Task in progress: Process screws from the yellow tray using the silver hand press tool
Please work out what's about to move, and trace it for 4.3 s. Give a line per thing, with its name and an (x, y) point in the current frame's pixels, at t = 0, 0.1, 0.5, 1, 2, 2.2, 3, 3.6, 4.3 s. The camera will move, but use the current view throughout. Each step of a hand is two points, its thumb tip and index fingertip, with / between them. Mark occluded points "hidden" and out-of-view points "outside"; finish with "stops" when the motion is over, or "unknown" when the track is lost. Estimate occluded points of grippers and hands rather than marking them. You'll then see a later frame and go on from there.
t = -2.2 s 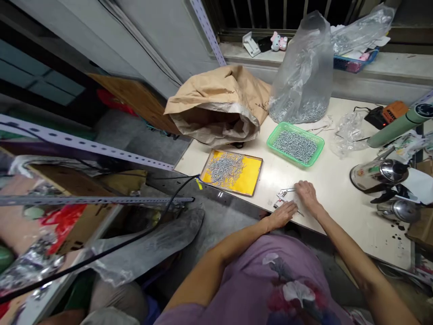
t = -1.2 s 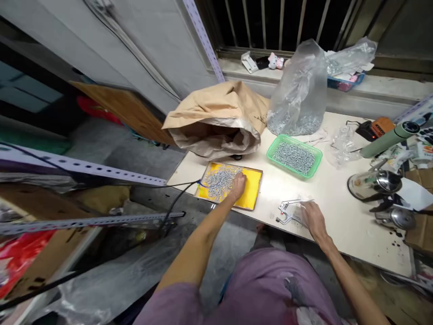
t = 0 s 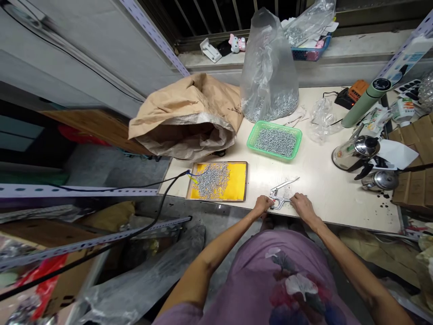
left hand: (272, 203)/(272, 206) (273, 204)/(272, 207) (273, 204)/(272, 208) (286, 201)/(288, 189) (288, 216)/(293, 205) (288, 218)/(291, 208) unknown
right hand: (292, 202)/(290, 199) (291, 202)/(289, 191) (289, 199)/(285, 183) (290, 199)/(287, 188) (294, 183)/(293, 184) (279, 190)/(276, 191) (262, 169)/(260, 167) (285, 195)/(283, 194) (293, 194)/(287, 192)

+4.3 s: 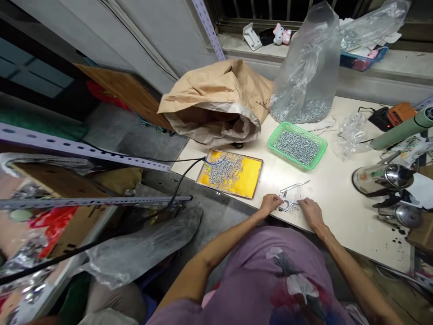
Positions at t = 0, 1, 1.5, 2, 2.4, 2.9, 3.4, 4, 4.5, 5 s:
left hand: (281, 201)/(281, 203) (280, 206)/(280, 209) (279, 206)/(279, 209) (296, 201)/(299, 195) (294, 198)/(295, 199) (282, 196)/(279, 196) (285, 202)/(283, 200) (281, 162)/(279, 157) (261, 180)/(260, 181) (280, 148)/(283, 155)
right hand: (303, 205)/(297, 202) (299, 205)/(298, 191) (300, 203)/(298, 188) (300, 199)/(299, 194) (303, 197)/(299, 200) (303, 202)/(302, 192) (304, 204)/(299, 204) (303, 196)/(303, 191) (309, 158)/(312, 157) (309, 161)/(310, 156)

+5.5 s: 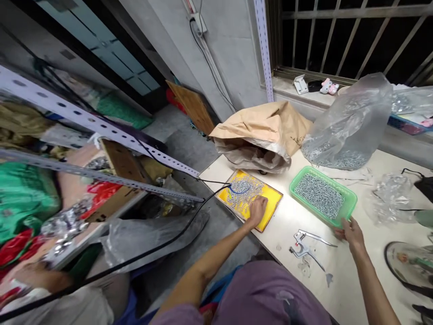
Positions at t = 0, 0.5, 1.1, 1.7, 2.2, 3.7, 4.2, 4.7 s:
silver hand press tool: (302, 245) (302, 245) (302, 245) (302, 245) (302, 245) (301, 258) (302, 260) (309, 266)
left hand: (268, 199)/(270, 201) (260, 193)/(262, 194) (290, 233)/(288, 233) (294, 246)/(292, 249) (292, 249)/(290, 251) (291, 266)/(290, 267) (293, 265)/(288, 267) (306, 272)/(316, 262)
right hand: (339, 217)/(344, 214) (316, 263)/(317, 254) (321, 273)/(315, 259) (322, 273)/(314, 262) (322, 275)/(314, 265) (322, 254)/(316, 251) (310, 276)/(316, 253) (313, 278)/(317, 262)

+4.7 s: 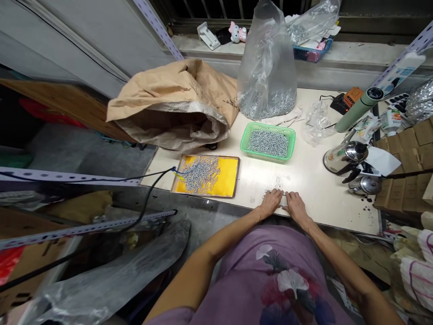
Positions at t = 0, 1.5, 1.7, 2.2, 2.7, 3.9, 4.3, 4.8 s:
silver hand press tool: (279, 199) (265, 187) stops
left hand: (279, 204)/(283, 193) (257, 191)/(257, 192) (253, 166)/(252, 165) (218, 170)/(222, 170) (246, 180)/(247, 183) (259, 193)/(258, 197) (260, 195)/(259, 197) (259, 197)/(259, 198)
right hand: (284, 205)/(283, 193) (280, 189)/(278, 192) (282, 190)/(278, 193) (281, 190)/(278, 192) (282, 190)/(278, 192) (282, 192)/(277, 190) (283, 192)/(277, 191) (280, 175)/(274, 176)

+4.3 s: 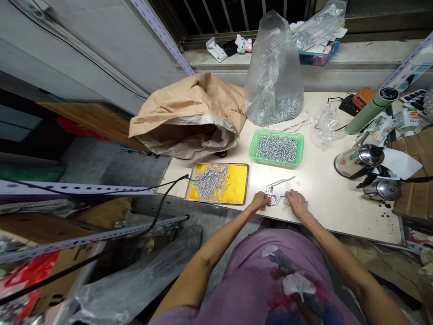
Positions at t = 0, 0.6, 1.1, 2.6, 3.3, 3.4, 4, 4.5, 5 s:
silver hand press tool: (274, 192) (275, 193) (274, 193) (283, 199) (273, 196) (271, 197) (275, 197) stops
left hand: (270, 200)/(269, 203) (269, 203)/(269, 204) (269, 202)/(270, 204) (282, 199)/(284, 200) (289, 221)/(290, 208) (288, 223)/(287, 211) (234, 189)/(235, 189) (242, 191)/(245, 191) (272, 201)/(272, 203)
right hand: (293, 198)/(287, 197) (290, 181)/(283, 181) (286, 186)/(284, 181) (291, 201)/(287, 200) (274, 194)/(271, 195) (267, 200)/(265, 203) (268, 161)/(268, 157) (282, 207)/(281, 204) (290, 200)/(288, 200)

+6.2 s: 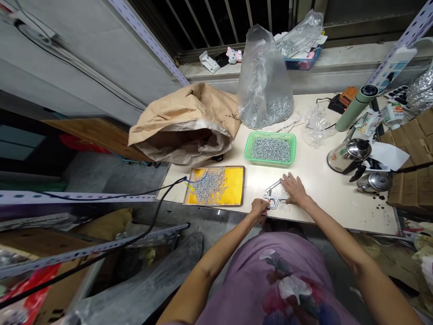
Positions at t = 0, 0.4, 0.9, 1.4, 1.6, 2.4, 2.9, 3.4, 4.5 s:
left hand: (271, 203)/(269, 204) (270, 202)/(269, 204) (278, 200)/(280, 191) (280, 197)/(282, 196) (280, 195)/(281, 197) (285, 225)/(288, 211) (238, 200)/(240, 198) (226, 187)/(229, 188) (270, 203)/(269, 205)
right hand: (285, 201)/(278, 180) (286, 199)/(281, 183) (286, 198)/(284, 189) (288, 194)/(285, 196) (288, 194)/(286, 195) (269, 200)/(267, 201) (260, 180)/(256, 177) (279, 195)/(276, 193) (288, 197)/(285, 197)

